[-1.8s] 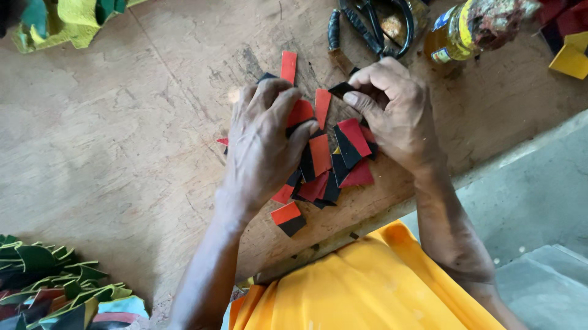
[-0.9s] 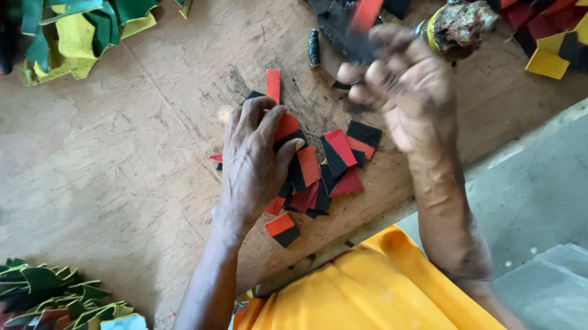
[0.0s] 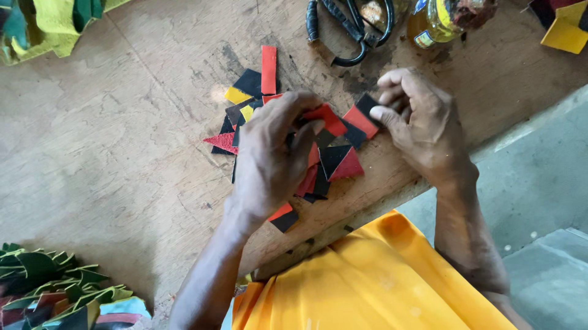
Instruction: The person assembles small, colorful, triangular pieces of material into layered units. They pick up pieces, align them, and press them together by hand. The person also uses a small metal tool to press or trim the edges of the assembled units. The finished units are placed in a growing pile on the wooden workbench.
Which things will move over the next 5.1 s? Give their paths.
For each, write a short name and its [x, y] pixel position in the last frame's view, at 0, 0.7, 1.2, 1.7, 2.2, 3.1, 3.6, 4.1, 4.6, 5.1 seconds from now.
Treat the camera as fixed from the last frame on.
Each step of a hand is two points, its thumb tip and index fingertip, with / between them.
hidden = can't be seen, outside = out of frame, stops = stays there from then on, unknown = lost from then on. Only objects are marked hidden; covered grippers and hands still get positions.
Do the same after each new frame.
stack of colorful leather pieces: [322, 121] [316, 142] [312, 156] [288, 138] [271, 137] [220, 122] [232, 133] [209, 137] [218, 146] [230, 143]
salmon and black unit: [364, 116] [364, 131] [356, 119] [337, 170] [342, 167] hidden hidden hidden hidden hidden
left hand: [318, 128]/[314, 110] [312, 178]/[309, 157] [308, 172]/[312, 149] [281, 151]/[285, 127] [264, 138]/[261, 120] [228, 142]/[206, 106] [236, 140]/[219, 108] [202, 134]/[197, 116] [220, 141]/[199, 114] [233, 140]/[216, 112]
right hand: [369, 111]/[382, 92] [342, 110]/[337, 93] [362, 132]/[369, 103] [343, 176]/[342, 151] [349, 179]/[343, 149] [305, 159]/[296, 124] [267, 185]/[253, 150] [278, 145]/[269, 136] [279, 168]/[280, 141] [318, 188]/[305, 169]

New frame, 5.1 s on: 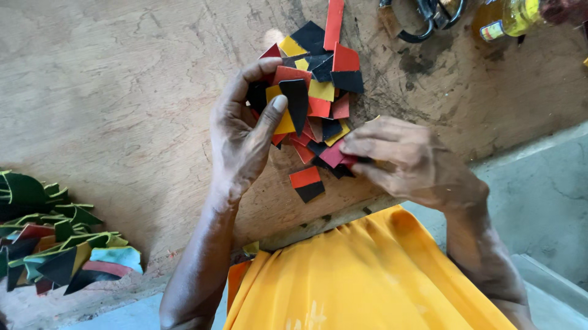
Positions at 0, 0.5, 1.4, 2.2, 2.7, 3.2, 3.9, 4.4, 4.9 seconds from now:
long orange-red strip: [334, 24] [334, 24] [334, 24] [334, 24] [334, 24] [334, 24] [334, 24] [334, 24] [360, 27]
large orange and black unit: [346, 69] [346, 69] [346, 69] [346, 69] [346, 69] [355, 70] [378, 127] stops
olive and orange unit: [320, 98] [320, 98] [320, 98] [320, 98] [320, 98] [320, 98] [320, 98] [320, 98] [328, 116]
stack of colorful leather pieces: [280, 101] [285, 101] [289, 102] [283, 101] [254, 154] [263, 168] [273, 177] stops
left hand: [285, 99]/[275, 63] [287, 99]/[279, 63] [290, 103]/[286, 67] [289, 99]/[284, 60] [266, 149]/[231, 96] [280, 168]/[244, 114] [304, 146]/[299, 112] [309, 119]/[310, 89] [323, 128]/[316, 76]
right hand: [355, 172]/[347, 149] [352, 142]/[344, 139] [348, 169]/[341, 142] [391, 126]/[383, 111] [382, 70]/[390, 32] [355, 99]/[356, 54] [366, 84]/[355, 48] [348, 39]/[363, 29] [372, 28]/[374, 17]

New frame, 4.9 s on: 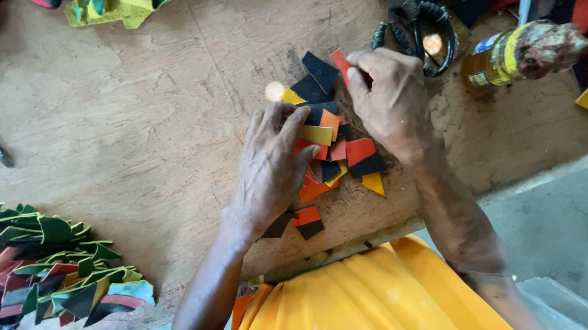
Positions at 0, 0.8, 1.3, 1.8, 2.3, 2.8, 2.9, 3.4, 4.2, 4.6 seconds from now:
long orange-red strip: [342, 66] [344, 90] hidden hidden hidden hidden hidden hidden hidden hidden
small orange and black square unit: [308, 222] [308, 222] [308, 222] [308, 222] [308, 222] [297, 205] [302, 206] [285, 195] [263, 190] hidden
olive and orange unit: [314, 142] [328, 139] [291, 136] [273, 153] [275, 194] hidden hidden hidden hidden hidden
light orange and black unit: [324, 120] [324, 120] [322, 119] [321, 110] [305, 136] [269, 181] [271, 181] hidden hidden hidden
stack of colorful leather pieces: [271, 197] [271, 197] [271, 197] [271, 197] [264, 181] [255, 180] [259, 178] [272, 184] [255, 180] [256, 181]
pale yellow and black unit: hidden hidden hidden hidden [320, 97] [320, 97] [320, 97] [320, 97] [323, 98] [269, 185]
left hand: [314, 152]/[305, 108] [304, 142]/[308, 129] [268, 129]/[275, 113] [264, 151]/[265, 136] [273, 189]/[266, 177] [271, 178]/[228, 146] [286, 188]/[235, 154] [294, 201]/[260, 158] [256, 178]/[244, 148] [269, 185]/[242, 149]
right hand: [353, 66]/[353, 57] [338, 106]/[341, 92] [333, 128]/[336, 101] [324, 122]/[330, 92] [314, 139]/[323, 140] [303, 215]/[292, 188] [308, 220]/[299, 187] [296, 204]/[297, 184] [319, 122]/[324, 108] [287, 170]/[286, 138]

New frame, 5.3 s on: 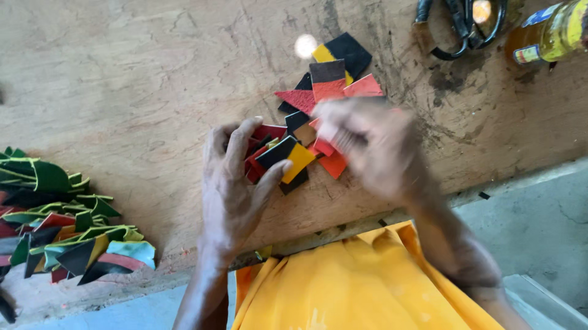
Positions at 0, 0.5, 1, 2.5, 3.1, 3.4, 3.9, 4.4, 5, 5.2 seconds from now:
textured dark red triangle: [297, 99] [297, 99] [310, 89] [271, 94] [269, 95] [263, 85] [292, 116] [260, 116] [224, 113] [199, 115]
large orange and black unit: [399, 133] [399, 133] [399, 133] [399, 133] [399, 133] [399, 133] [399, 133] [392, 116] [367, 101] [316, 143]
stack of colorful leather pieces: [278, 159] [276, 156] [276, 156] [276, 156] [276, 156] [276, 156] [295, 164] [287, 146] [275, 139] [263, 128]
golden yellow and black unit: [286, 159] [270, 165] hidden [285, 157] [285, 157] [285, 157] hidden hidden hidden hidden
left hand: [286, 166]/[257, 120] [275, 164]/[244, 112] [302, 99]/[300, 79] [271, 104]/[259, 97] [268, 104]/[256, 95] [265, 94]/[257, 96] [287, 121]/[289, 106] [314, 160]/[276, 111] [304, 160]/[228, 101] [301, 170]/[217, 106]
right hand: [323, 120]/[321, 103] [329, 81]/[350, 52] [359, 30]/[369, 12] [378, 144]/[369, 132] [370, 155]/[364, 141] [356, 137]/[364, 120] [299, 194]/[296, 145] [360, 128]/[368, 88] [335, 128]/[341, 95] [298, 163]/[294, 133]

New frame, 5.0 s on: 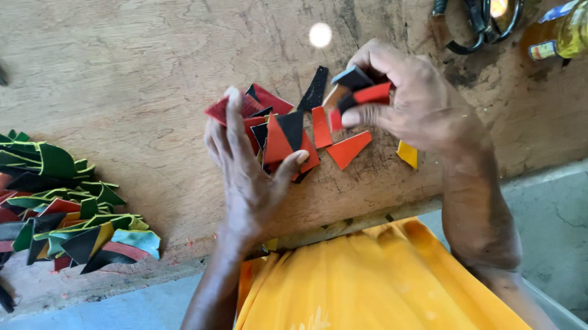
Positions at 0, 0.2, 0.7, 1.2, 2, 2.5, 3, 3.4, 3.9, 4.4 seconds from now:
textured dark red triangle: [223, 109] [196, 112] [212, 127] [226, 104] [197, 99] [197, 109] [209, 104] [295, 97] [288, 91] [291, 90]
yellow tapered piece: [407, 153] [407, 153] [407, 153] [407, 153] [407, 153] [407, 153] [407, 153] [402, 128] [359, 45] [306, 47]
large orange and black unit: [370, 95] [317, 141] hidden hidden hidden hidden hidden hidden hidden hidden
stack of colorful leather pieces: [276, 136] [263, 124] [271, 134] [273, 126] [265, 114] [263, 113] [266, 108] [299, 116] stops
orange tapered piece: [349, 149] [348, 149] [346, 147] [329, 141] [306, 132] [325, 129] [352, 110] [391, 147] [347, 66] [314, 64]
left hand: [304, 158]/[227, 97] [302, 167]/[216, 102] [311, 157]/[220, 113] [311, 148]/[232, 95] [264, 152]/[210, 93] [267, 158]/[206, 103] [289, 142]/[216, 93] [297, 128]/[305, 96] [289, 109]/[272, 81] [288, 108]/[285, 92]
right hand: [336, 124]/[343, 91] [299, 161]/[295, 130] [348, 148]/[341, 134] [333, 135]/[340, 122] [319, 122]/[323, 107] [332, 126]/[343, 117] [366, 124]/[374, 111] [395, 152]/[407, 141] [353, 64]/[365, 49] [321, 55]/[320, 37]

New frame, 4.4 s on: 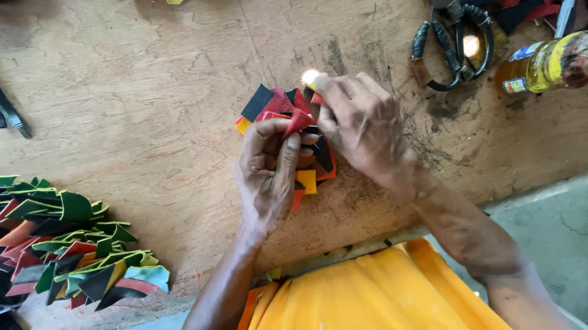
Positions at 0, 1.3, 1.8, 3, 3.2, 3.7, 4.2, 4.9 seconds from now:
glue bottle with yellow cap: [547, 66] [547, 66] [547, 66] [504, 100] [482, 103] [428, 123] [391, 154] [430, 145]
left hand: [296, 138]/[293, 124] [345, 198]/[305, 87] [516, 139]/[546, 73] [326, 146]/[317, 128] [291, 126]/[274, 104] [346, 156]/[313, 92] [397, 164]/[380, 116] [416, 183]/[409, 132]
right hand: [323, 91]/[322, 75] [409, 131]/[412, 114] [583, 81]/outside [547, 78]/[539, 61] [502, 92]/[494, 85] [441, 100]/[461, 87] [366, 154]/[404, 124] [407, 150]/[455, 132]

